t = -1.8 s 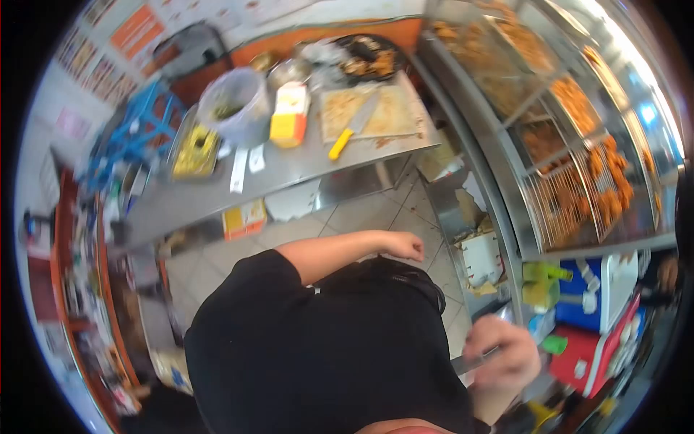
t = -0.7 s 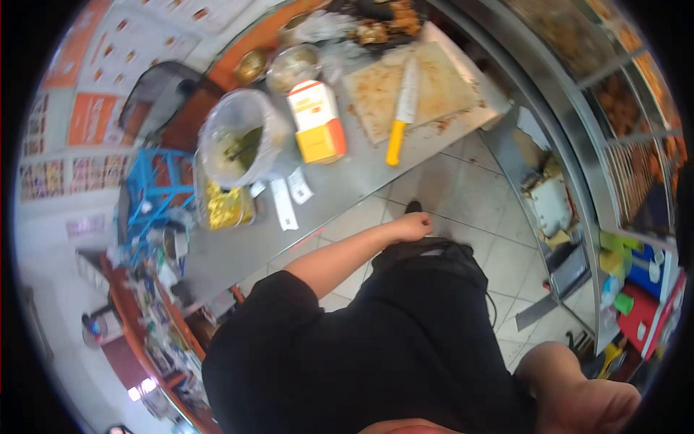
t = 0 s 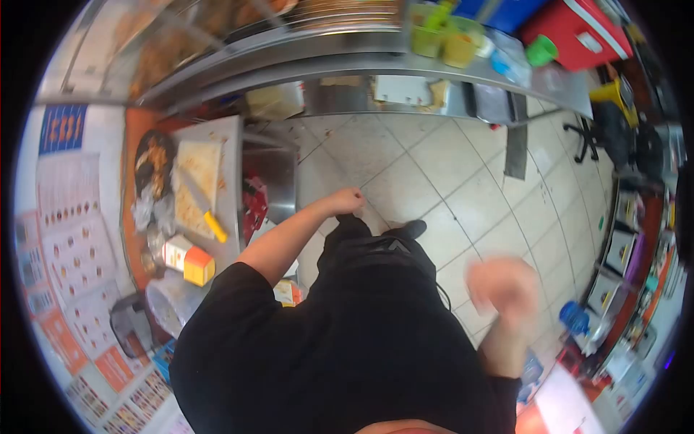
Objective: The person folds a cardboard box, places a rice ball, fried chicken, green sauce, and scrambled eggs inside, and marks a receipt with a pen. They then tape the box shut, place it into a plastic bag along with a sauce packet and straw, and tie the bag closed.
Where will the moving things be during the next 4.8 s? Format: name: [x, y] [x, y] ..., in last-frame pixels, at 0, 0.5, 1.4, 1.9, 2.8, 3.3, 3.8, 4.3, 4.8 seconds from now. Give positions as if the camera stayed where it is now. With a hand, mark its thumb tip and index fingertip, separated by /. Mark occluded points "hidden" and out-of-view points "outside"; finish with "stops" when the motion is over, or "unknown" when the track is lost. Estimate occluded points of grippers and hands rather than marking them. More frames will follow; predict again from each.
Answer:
red and white cardboard box: [401, 90] [401, 90] [406, 76] [402, 74] [435, 80] [478, 144] [556, 221] [382, 244] [329, 232]
left hand: [363, 199]/[362, 199] [381, 117]/[377, 116] [391, 78]/[376, 77] [383, 74]/[371, 71] [416, 78]/[414, 73] [464, 130]/[470, 108] [539, 184]/[524, 162] [429, 228]/[419, 203] [391, 245]/[377, 232]
right hand: [482, 315]/[479, 301] [386, 240]/[383, 227] [398, 212]/[392, 206] unknown

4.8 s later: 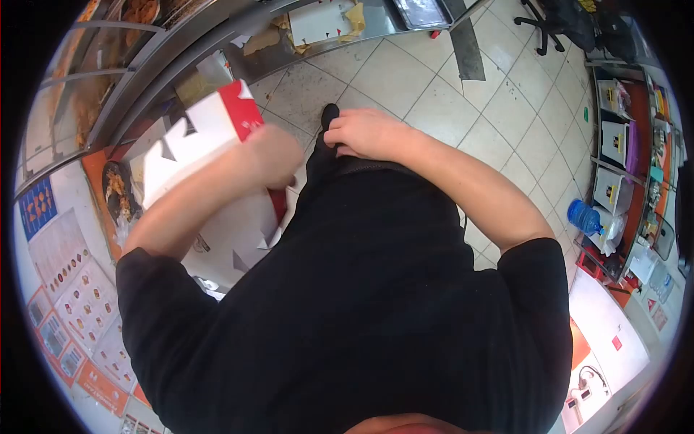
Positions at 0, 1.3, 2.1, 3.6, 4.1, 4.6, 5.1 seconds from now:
red and white cardboard box: [211, 179] [181, 80] [226, 97] [315, 204] [243, 51] [222, 90] [224, 66]
left hand: [293, 173]/[276, 166] [260, 88]/[245, 90] [320, 91]/[296, 95] [340, 115]/[326, 130] outside [170, 63]/[186, 63] [189, 76]/[176, 44]
right hand: [342, 147]/[333, 142] [306, 55]/[311, 59] [439, 111]/[438, 114] [487, 142]/[485, 139] [461, 242]/[456, 240] [278, 75]/[280, 36] [223, 32]/[216, 12]

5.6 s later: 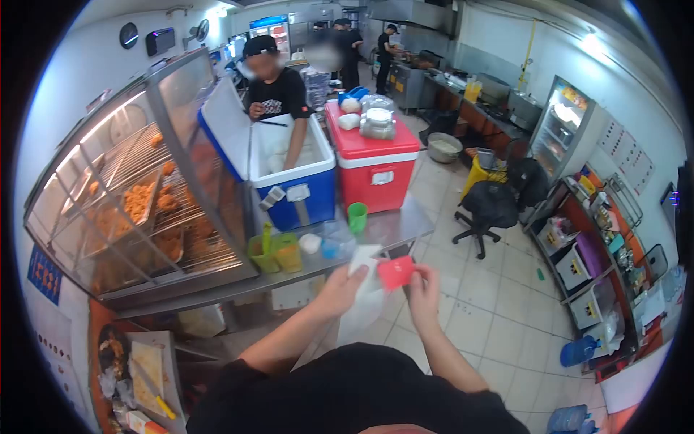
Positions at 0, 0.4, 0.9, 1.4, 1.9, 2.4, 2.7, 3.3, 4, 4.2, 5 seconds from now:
red and white cardboard box: [374, 284] [458, 288] [476, 215] [456, 188] [433, 271] [459, 425] outside outside hidden hidden hidden
left hand: [366, 267]/[378, 260] [459, 307]/[467, 284] [466, 231]/[474, 216] [455, 202]/[455, 185] [464, 256]/[464, 249] [493, 403]/[497, 423] outside outside unknown
right hand: [401, 278]/[405, 271] [472, 291]/[467, 281] [502, 218]/[483, 220] [487, 188]/[484, 191] [441, 229]/[440, 234] [462, 409]/[455, 419] outside outside unknown

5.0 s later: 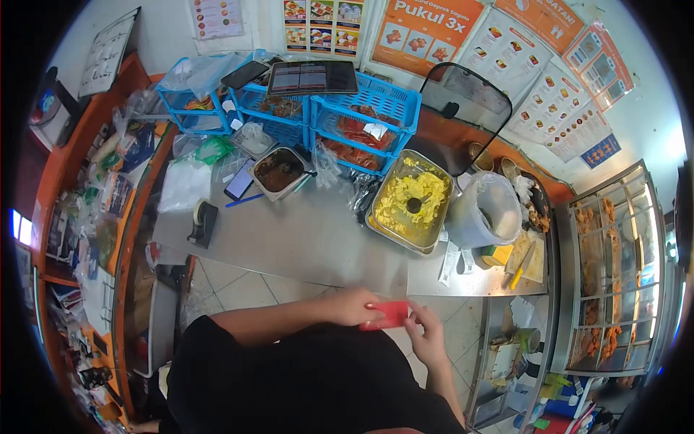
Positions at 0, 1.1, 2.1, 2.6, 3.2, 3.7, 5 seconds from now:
red and white cardboard box: [387, 315] [345, 239] hidden hidden [368, 240] [368, 240] [363, 227]
wrapped rice ball: [588, 419] [588, 419] [588, 419] [590, 419] [588, 403] [584, 386] [326, 236]
left hand: [381, 314]/[375, 312] [376, 288]/[380, 270] [519, 366]/[518, 360] [546, 368]/[547, 361] [524, 398]/[520, 390] [481, 407]/[475, 399] [320, 230]/[317, 236]
right hand: [406, 316]/[407, 301] [396, 390]/[392, 389] [527, 416]/[525, 416] [591, 418]/[590, 424] [587, 414]/[586, 415] [583, 383]/[587, 383] [331, 244]/[335, 224]

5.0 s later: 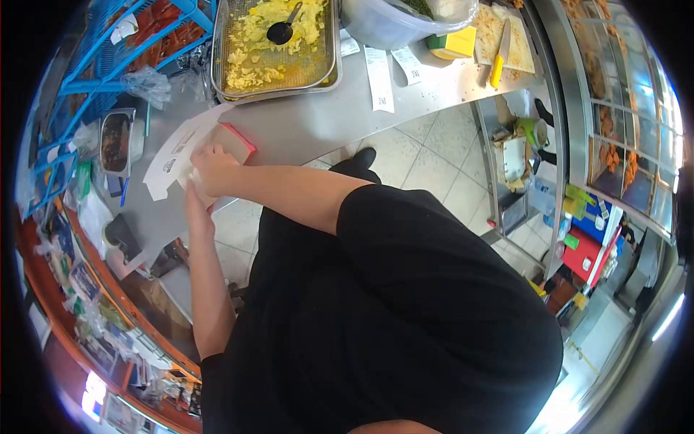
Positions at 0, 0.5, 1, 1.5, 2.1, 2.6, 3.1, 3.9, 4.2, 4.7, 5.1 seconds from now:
red and white cardboard box: [206, 154] [306, 149] [524, 148] [575, 117] [589, 128] [591, 148] [510, 163] [213, 154] [202, 150] [203, 149] [207, 147]
wrapped rice ball: [200, 174] [277, 173] [489, 109] [561, 100] [577, 120] [577, 143] [475, 173] [208, 172] [196, 159] stops
fried chicken piece: [629, 155] [629, 155] [629, 155] [627, 161] [628, 177] [578, 148] [493, 159] [219, 139] [206, 128] stops
clear plastic tub of green sauce: [407, 16] [407, 16] [407, 16] [407, 16] [407, 16] [407, 16] [407, 16] outside outside stops
left hand: [187, 178]/[199, 175] [269, 178]/[255, 163] [497, 134]/[491, 115] [562, 104]/[553, 99] [581, 118]/[575, 109] [582, 142]/[573, 124] [484, 166]/[459, 148] [216, 182]/[192, 193] [214, 187]/[198, 196] [212, 186]/[198, 186] [203, 186]/[192, 184]
right hand: [208, 181]/[196, 156] [281, 203]/[276, 159] [598, 173]/[596, 169] [628, 159]/[634, 163] [636, 185]/[634, 174] [611, 168]/[612, 165] [502, 193]/[491, 184] outside outside outside/[381, 6] outside

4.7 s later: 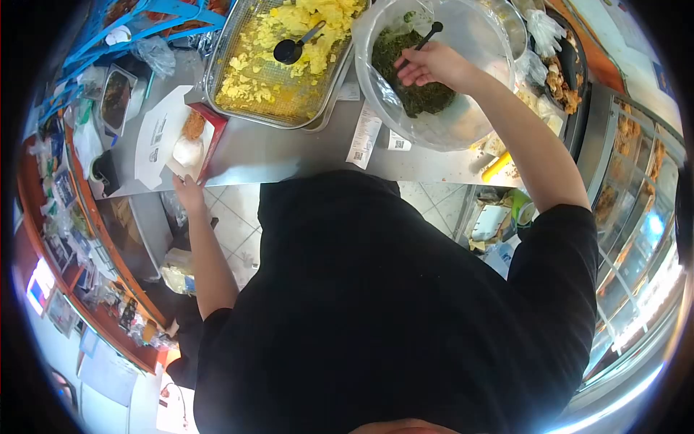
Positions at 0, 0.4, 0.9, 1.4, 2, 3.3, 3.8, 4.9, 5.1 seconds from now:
long black spoon: [418, 48] [459, 57] [257, 129] [215, 140] hidden hidden hidden hidden hidden
short black scoop: [292, 49] [292, 49] [292, 49] [292, 49] [292, 49] [277, 60] [281, 20] [210, 120] [187, 142]
portion of scrambled eggs: hidden hidden hidden hidden hidden hidden hidden [196, 119] [176, 155]
left hand: [188, 171]/[177, 163] [181, 166]/[174, 158] [187, 157]/[177, 145] [184, 155]/[175, 138] [152, 164]/[144, 158] [235, 117]/[243, 114] [227, 117]/[233, 101] [165, 190]/[171, 179] [154, 194]/[160, 184]
right hand: [403, 49]/[401, 66] [467, 43]/[445, 46] [318, 93]/[302, 87] [260, 113]/[246, 108] [276, 87]/[277, 63] [294, 76]/[302, 76] [268, 48]/[277, 50] [222, 135]/[223, 134] [195, 166]/[199, 158]

